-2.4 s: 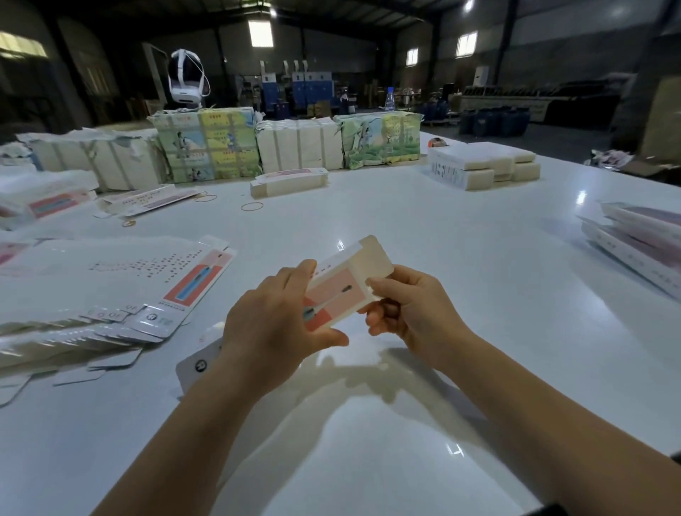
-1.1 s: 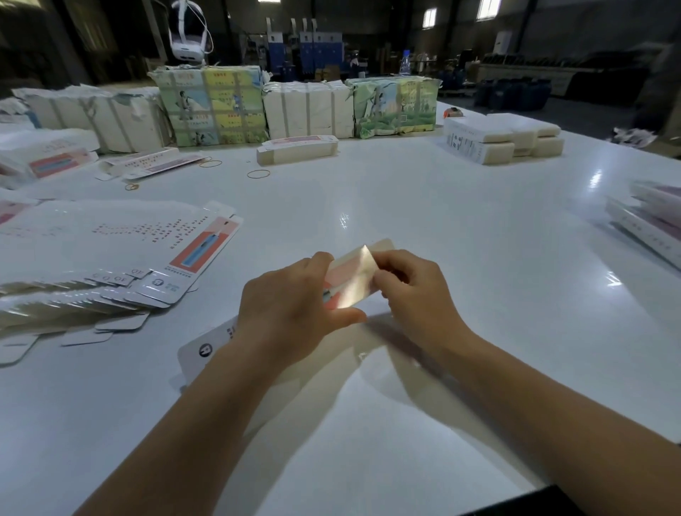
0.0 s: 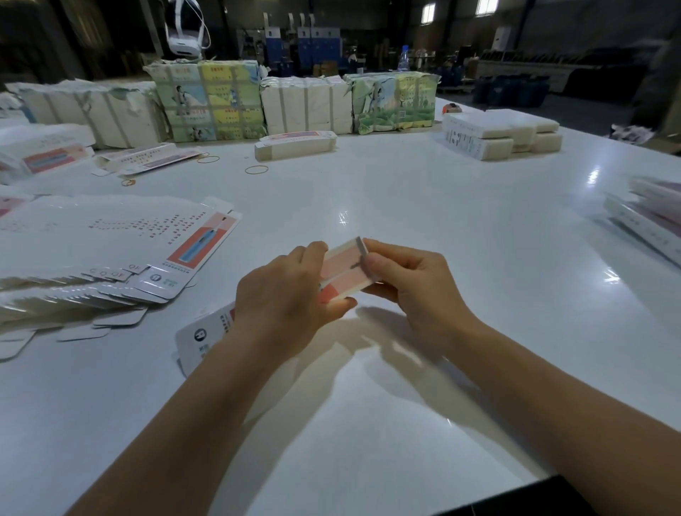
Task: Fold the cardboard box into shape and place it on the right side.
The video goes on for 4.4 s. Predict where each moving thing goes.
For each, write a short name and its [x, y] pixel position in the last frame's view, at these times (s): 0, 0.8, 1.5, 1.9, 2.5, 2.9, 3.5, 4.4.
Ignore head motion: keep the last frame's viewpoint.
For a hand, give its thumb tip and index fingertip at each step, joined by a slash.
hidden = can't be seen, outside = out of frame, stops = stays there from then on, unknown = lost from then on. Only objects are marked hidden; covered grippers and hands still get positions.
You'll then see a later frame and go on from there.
pink and white toothbrush box: [287, 300] [289, 301] [312, 291] [660, 160] outside stops
pink and white toothbrush box: hidden hidden hidden hidden hidden hidden [192, 242] [320, 277]
left hand: [357, 293]/[325, 247] [351, 314]/[320, 265] [352, 309]/[330, 247] [340, 291]/[333, 280] [349, 299]/[346, 289] [336, 291]/[344, 297] [209, 261]/[145, 235] [329, 313]/[305, 247]
right hand: [365, 256]/[351, 245] [379, 262]/[357, 273] [345, 304]/[339, 238] [670, 194]/outside [598, 219]/[593, 199] [351, 278]/[342, 274] [345, 278]/[336, 277] [383, 234]/[378, 252]

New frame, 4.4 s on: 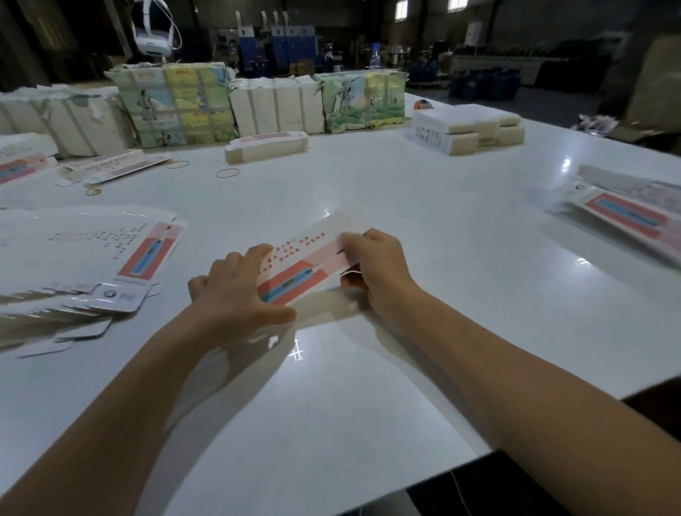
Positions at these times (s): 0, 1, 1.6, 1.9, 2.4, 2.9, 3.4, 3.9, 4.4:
pink and white toothbrush box: [285, 277] [271, 276] [265, 285] [266, 281] [256, 250] [260, 261] [269, 277] [251, 288] [248, 275]
left hand: [294, 312]/[271, 248] [303, 299]/[276, 233] [318, 300]/[285, 229] [310, 295]/[286, 233] [282, 274]/[254, 221] [285, 277]/[265, 227] [300, 288]/[284, 230] [309, 284]/[280, 225] [292, 289]/[277, 228]
right hand: [344, 231]/[340, 250] [331, 248]/[320, 247] [331, 264]/[321, 264] [339, 264]/[327, 265] [343, 222]/[355, 214] [321, 234]/[317, 215] [326, 249]/[315, 242] [315, 242]/[315, 217] [331, 224]/[323, 218]

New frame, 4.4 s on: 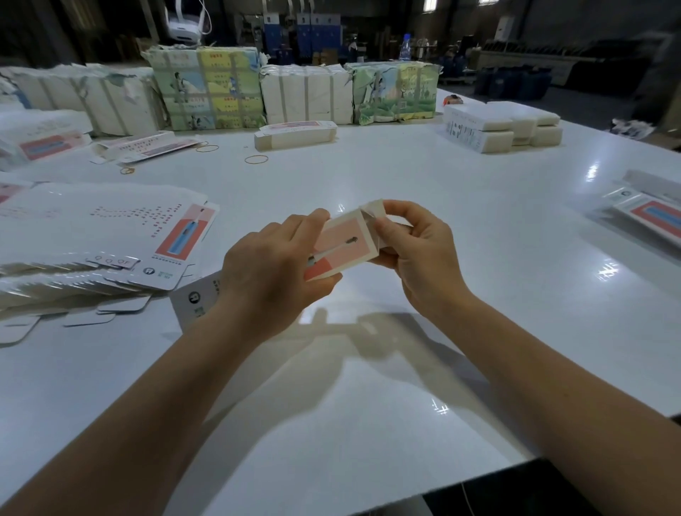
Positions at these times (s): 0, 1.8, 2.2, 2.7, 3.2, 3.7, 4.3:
pink and white toothbrush box: [298, 261] [678, 184] outside [655, 227] stops
pink and white toothbrush box: hidden hidden hidden hidden [187, 234] [200, 219] [326, 259]
right hand: [375, 215]/[369, 208] [674, 209]/outside [677, 228]/outside [350, 269]/[341, 263] [341, 270]/[334, 271] [341, 269]/[335, 270] [399, 204]/[373, 219]

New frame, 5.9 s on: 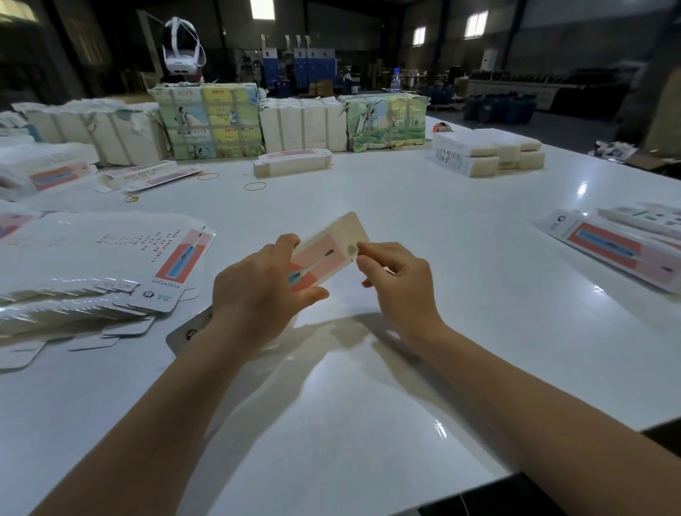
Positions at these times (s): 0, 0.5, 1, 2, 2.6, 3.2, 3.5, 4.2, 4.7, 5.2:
pink and white toothbrush box: [289, 279] [299, 292] [297, 289] [295, 296] [298, 294] [290, 296] [288, 294] [276, 291] [316, 265] [662, 215]
left hand: [327, 287]/[297, 239] [338, 298]/[313, 247] [336, 296]/[312, 244] [343, 300]/[316, 246] [343, 303]/[322, 248] [337, 301]/[315, 247] [333, 298]/[309, 248] [326, 293]/[303, 248] [327, 294]/[305, 244] [308, 317]/[307, 295]
right hand: [359, 257]/[351, 243] [357, 260]/[355, 230] [350, 256]/[334, 242] [355, 248]/[336, 264] [360, 256]/[366, 260] [365, 261]/[350, 259] [352, 259]/[340, 255] [350, 270]/[341, 267] [344, 283]/[341, 230] [668, 225]/[677, 208]

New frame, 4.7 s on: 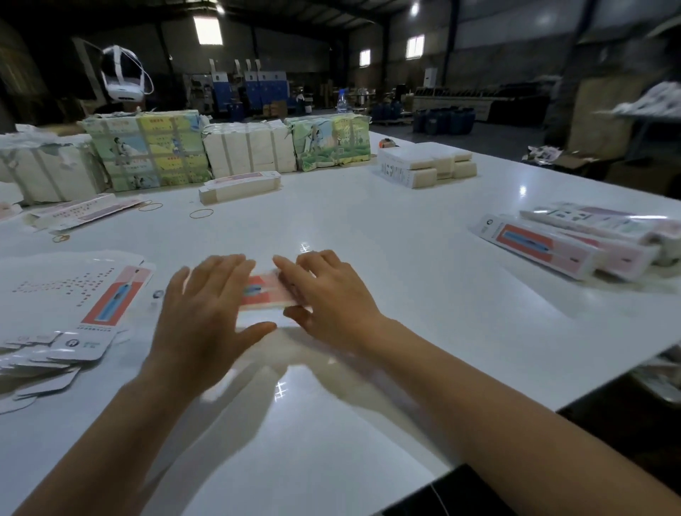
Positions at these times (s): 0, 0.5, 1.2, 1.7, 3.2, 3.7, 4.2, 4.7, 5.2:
pink and white toothbrush box: [255, 290] [561, 214] [537, 240] stops
pink and white toothbrush box: hidden hidden hidden [93, 299] [262, 314] [230, 324] [233, 325] [231, 327] [233, 319]
left hand: [269, 318]/[243, 270] [261, 342]/[260, 320] [287, 329]/[280, 323] [264, 312]/[265, 306] [282, 350]/[262, 282] [294, 339]/[260, 268] [273, 351]/[256, 283] [275, 358]/[258, 293] [280, 340]/[254, 276]
right hand: [286, 305]/[279, 253] [571, 222]/[577, 206] [367, 228]/[356, 217] [305, 301]/[297, 297] [342, 252]/[318, 263] [298, 294]/[285, 283] [304, 302]/[293, 297] [301, 310]/[290, 304] [307, 286]/[302, 289]

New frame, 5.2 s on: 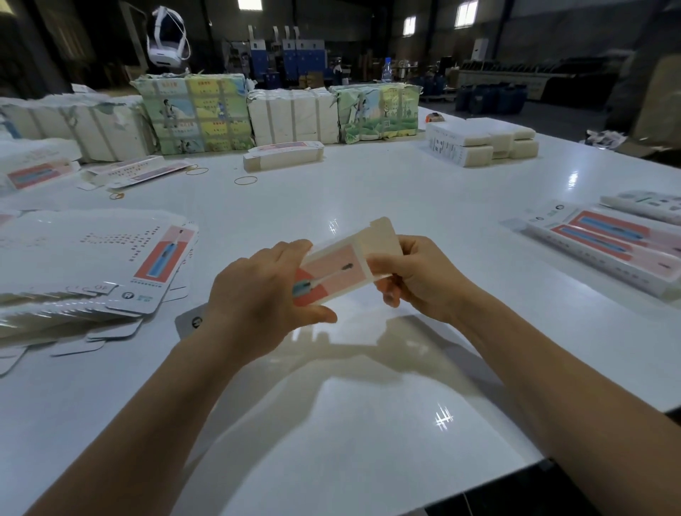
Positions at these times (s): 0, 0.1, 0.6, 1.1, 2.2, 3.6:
pink and white toothbrush box: [300, 285] [291, 277] [293, 279] [294, 289] [288, 293] [284, 293]
left hand: [335, 312]/[310, 244] [331, 297]/[298, 244] [335, 298]/[298, 249] [341, 310]/[306, 257] [341, 294]/[304, 250] [332, 310]/[298, 261]
right hand: [363, 259]/[359, 262] [373, 234]/[367, 244] [353, 252]/[342, 238] [359, 252]/[351, 225] [349, 247]/[337, 240] [360, 246]/[350, 241]

